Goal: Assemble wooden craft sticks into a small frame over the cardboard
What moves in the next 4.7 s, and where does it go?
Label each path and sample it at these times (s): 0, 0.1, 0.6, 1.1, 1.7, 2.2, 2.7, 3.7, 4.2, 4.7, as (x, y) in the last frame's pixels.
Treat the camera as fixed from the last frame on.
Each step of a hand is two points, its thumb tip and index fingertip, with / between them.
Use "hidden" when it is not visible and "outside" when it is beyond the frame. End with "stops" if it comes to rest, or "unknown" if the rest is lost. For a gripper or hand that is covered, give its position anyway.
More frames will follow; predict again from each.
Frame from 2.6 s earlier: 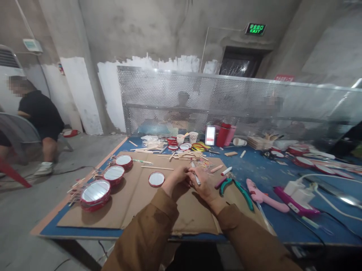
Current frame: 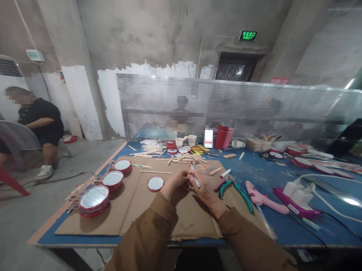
white pen-shaped craft knife: (196, 178) (196, 178) (196, 178) (197, 179) (203, 174) stops
right hand: (190, 176)/(187, 175) (191, 175)/(187, 175) (191, 175)/(187, 176) (191, 175)/(188, 176) (197, 170)/(197, 169) (195, 172)/(195, 173) stops

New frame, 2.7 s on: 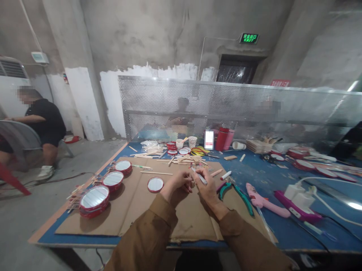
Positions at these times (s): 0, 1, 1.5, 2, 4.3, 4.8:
white pen-shaped craft knife: (200, 177) (200, 177) (201, 177) (201, 177) (180, 170) (203, 158)
small wooden craft stick: (191, 178) (191, 178) (191, 178) (191, 178) hidden (194, 169)
right hand: (195, 173)/(195, 174) (196, 173)/(195, 174) (196, 173)/(195, 174) (196, 173)/(195, 174) (175, 168)/(172, 168) (198, 151)/(195, 150)

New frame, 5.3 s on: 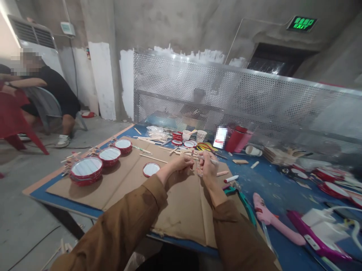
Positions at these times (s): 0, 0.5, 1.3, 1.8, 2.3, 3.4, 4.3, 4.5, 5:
right hand: (205, 148)/(200, 155) (199, 150)/(198, 156) (203, 147)/(201, 157) (200, 148)/(199, 157) (199, 148)/(198, 157) stops

